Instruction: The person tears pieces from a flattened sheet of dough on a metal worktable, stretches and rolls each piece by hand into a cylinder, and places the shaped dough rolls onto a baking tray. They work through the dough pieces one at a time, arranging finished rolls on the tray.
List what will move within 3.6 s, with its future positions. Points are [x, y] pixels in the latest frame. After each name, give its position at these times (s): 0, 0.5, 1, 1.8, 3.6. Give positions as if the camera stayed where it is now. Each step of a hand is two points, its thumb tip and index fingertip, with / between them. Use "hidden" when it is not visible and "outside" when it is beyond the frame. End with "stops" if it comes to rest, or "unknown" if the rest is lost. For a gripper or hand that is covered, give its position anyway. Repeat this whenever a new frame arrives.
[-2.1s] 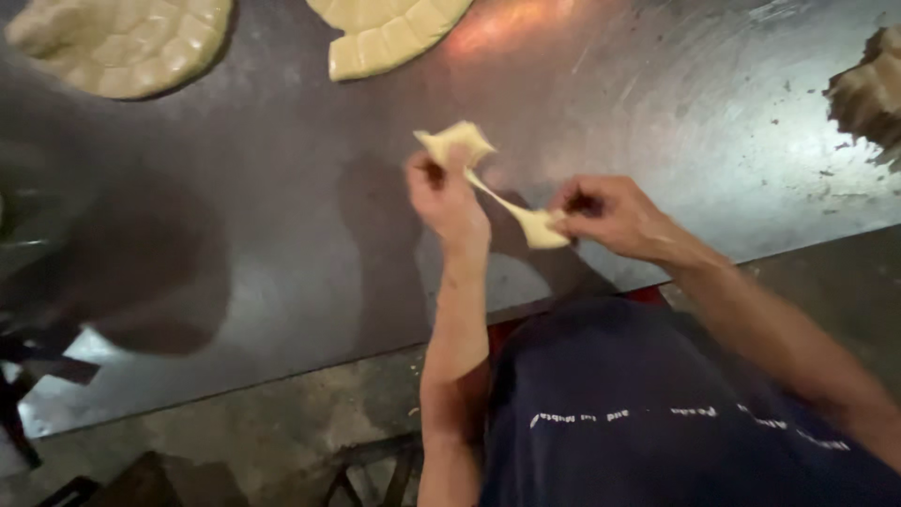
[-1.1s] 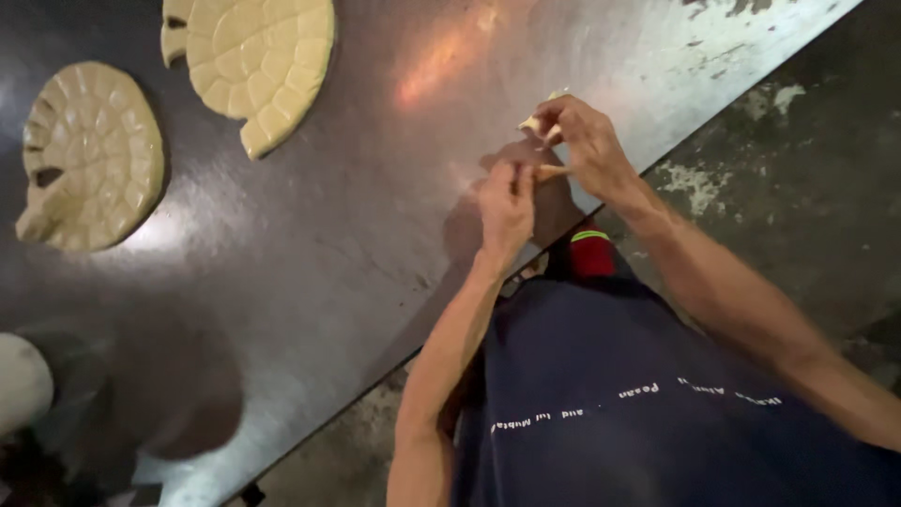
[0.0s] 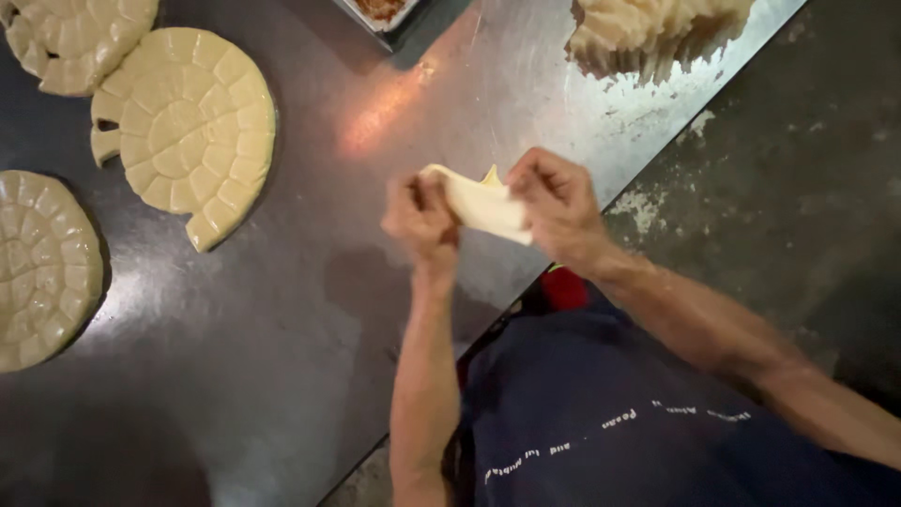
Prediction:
small dough piece: [481, 206] [446, 223] [451, 216] [454, 214] hidden
small dough piece: [491, 176] [491, 176] [491, 176] [491, 176] [503, 206]
left hand: [452, 171]/[447, 179] [490, 271]/[477, 244] [462, 241]/[449, 219] [469, 243]/[454, 220] [516, 241]/[513, 225]
right hand: [505, 162]/[504, 184] [589, 10]/[594, 1] unknown

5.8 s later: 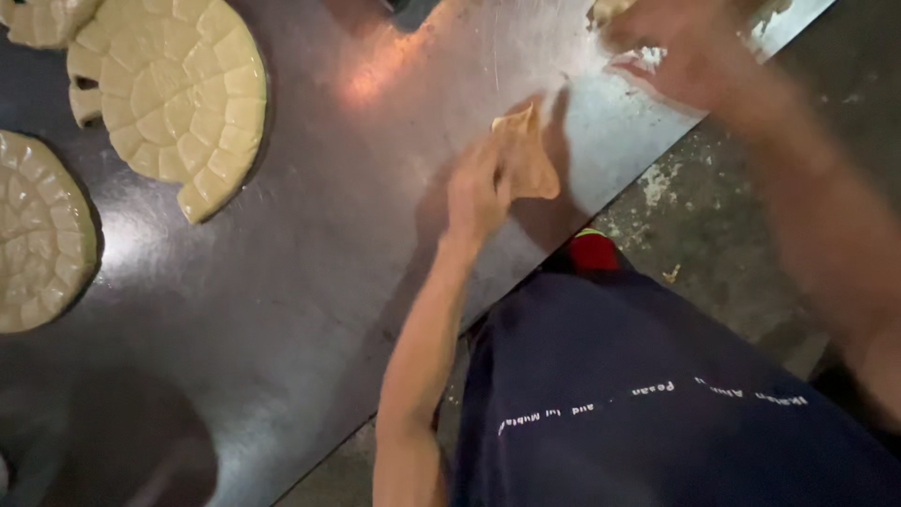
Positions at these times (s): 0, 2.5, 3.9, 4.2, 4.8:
small dough piece: hidden hidden [416, 201] [434, 170] [354, 113]
left hand: [516, 170]/[512, 142] [481, 171]/[461, 152] [402, 213]/[400, 203] [416, 163]/[418, 168] [377, 131]/[375, 127]

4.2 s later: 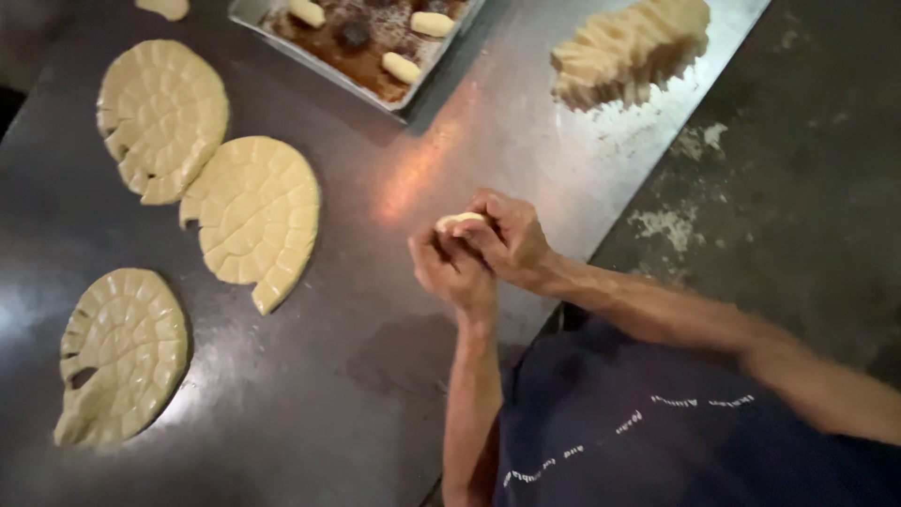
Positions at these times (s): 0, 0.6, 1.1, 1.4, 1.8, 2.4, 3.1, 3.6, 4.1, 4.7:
small dough piece: [459, 223] [389, 188] [520, 241] [520, 235] [526, 223] [520, 238] [504, 170] hidden hidden hidden
left hand: [443, 221]/[445, 226] [408, 197]/[406, 197] [576, 302]/[559, 273] [502, 228]/[493, 207] [515, 231]/[513, 218] [519, 256]/[511, 241] [507, 253]/[472, 232] [503, 247]/[479, 235] [446, 240]/[426, 231] [301, 308]/[292, 313]
right hand: [466, 226]/[470, 227] [534, 177]/[527, 133] unknown

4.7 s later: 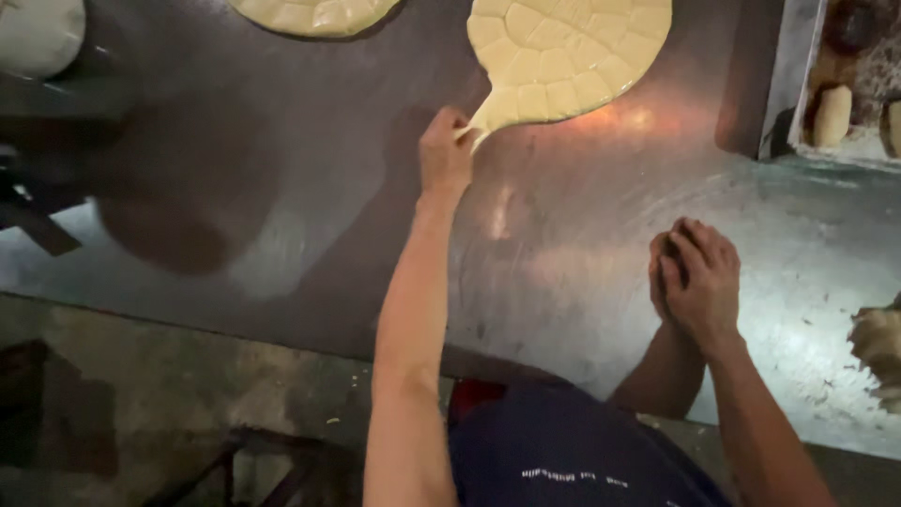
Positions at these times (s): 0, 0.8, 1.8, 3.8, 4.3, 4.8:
small dough piece: [479, 127] [646, 279] [690, 319] [647, 331] hidden hidden
left hand: [468, 128]/[458, 121] [628, 288]/[633, 282] [667, 395]/[697, 370] [626, 339]/[652, 310] [631, 325]/[630, 293] [656, 323]/[662, 291]
right hand: [664, 260]/[673, 235] [657, 282]/[657, 271] [870, 301]/[871, 301] [665, 354]/[670, 334] outside unknown

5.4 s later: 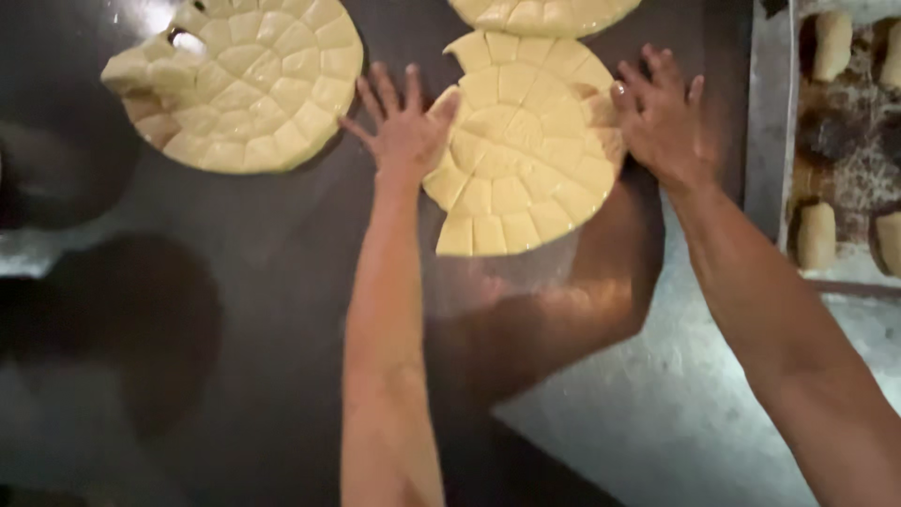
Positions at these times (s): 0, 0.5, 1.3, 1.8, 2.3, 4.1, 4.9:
scored dough sheet: [524, 144] [520, 165] [536, 406] stops
small dough piece: hidden hidden hidden [382, 435] [566, 463] [661, 423] [683, 432]
left hand: [459, 99]/[410, 65] [519, 92]/[506, 67] [484, 446]/[459, 431] [381, 435]/[362, 422] [551, 460]/[556, 443] [638, 480]/[663, 442] [656, 455]/[677, 425]
right hand: [612, 82]/[616, 61] [546, 84]/[565, 71] [618, 463]/[615, 449] [512, 422]/[504, 403] [583, 480]/[589, 462] unknown

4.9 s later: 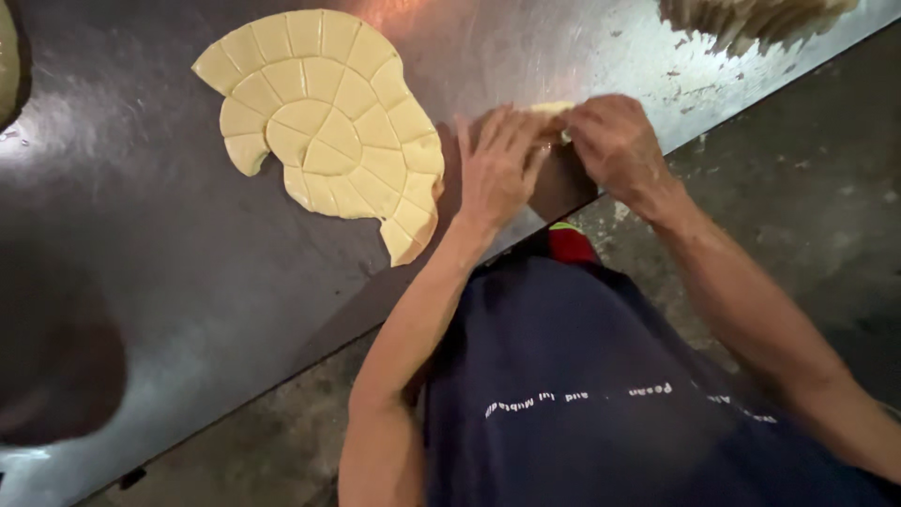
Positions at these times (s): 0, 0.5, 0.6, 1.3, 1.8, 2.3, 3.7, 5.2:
small dough piece: [549, 113] [548, 161] [536, 163] hidden hidden hidden hidden hidden
small dough piece: hidden [411, 242] [409, 236] [320, 455] [419, 160] [507, 134] [527, 140] [519, 189]
left hand: [543, 150]/[538, 109] [500, 232]/[494, 215] [436, 237]/[420, 222] [303, 438]/[304, 459] [411, 173]/[380, 154] [495, 120]/[494, 124] [514, 152]/[520, 114] [393, 261]/[377, 254]
right hand: [571, 129]/[564, 112] [571, 184]/[566, 159] [557, 177]/[550, 153] unknown

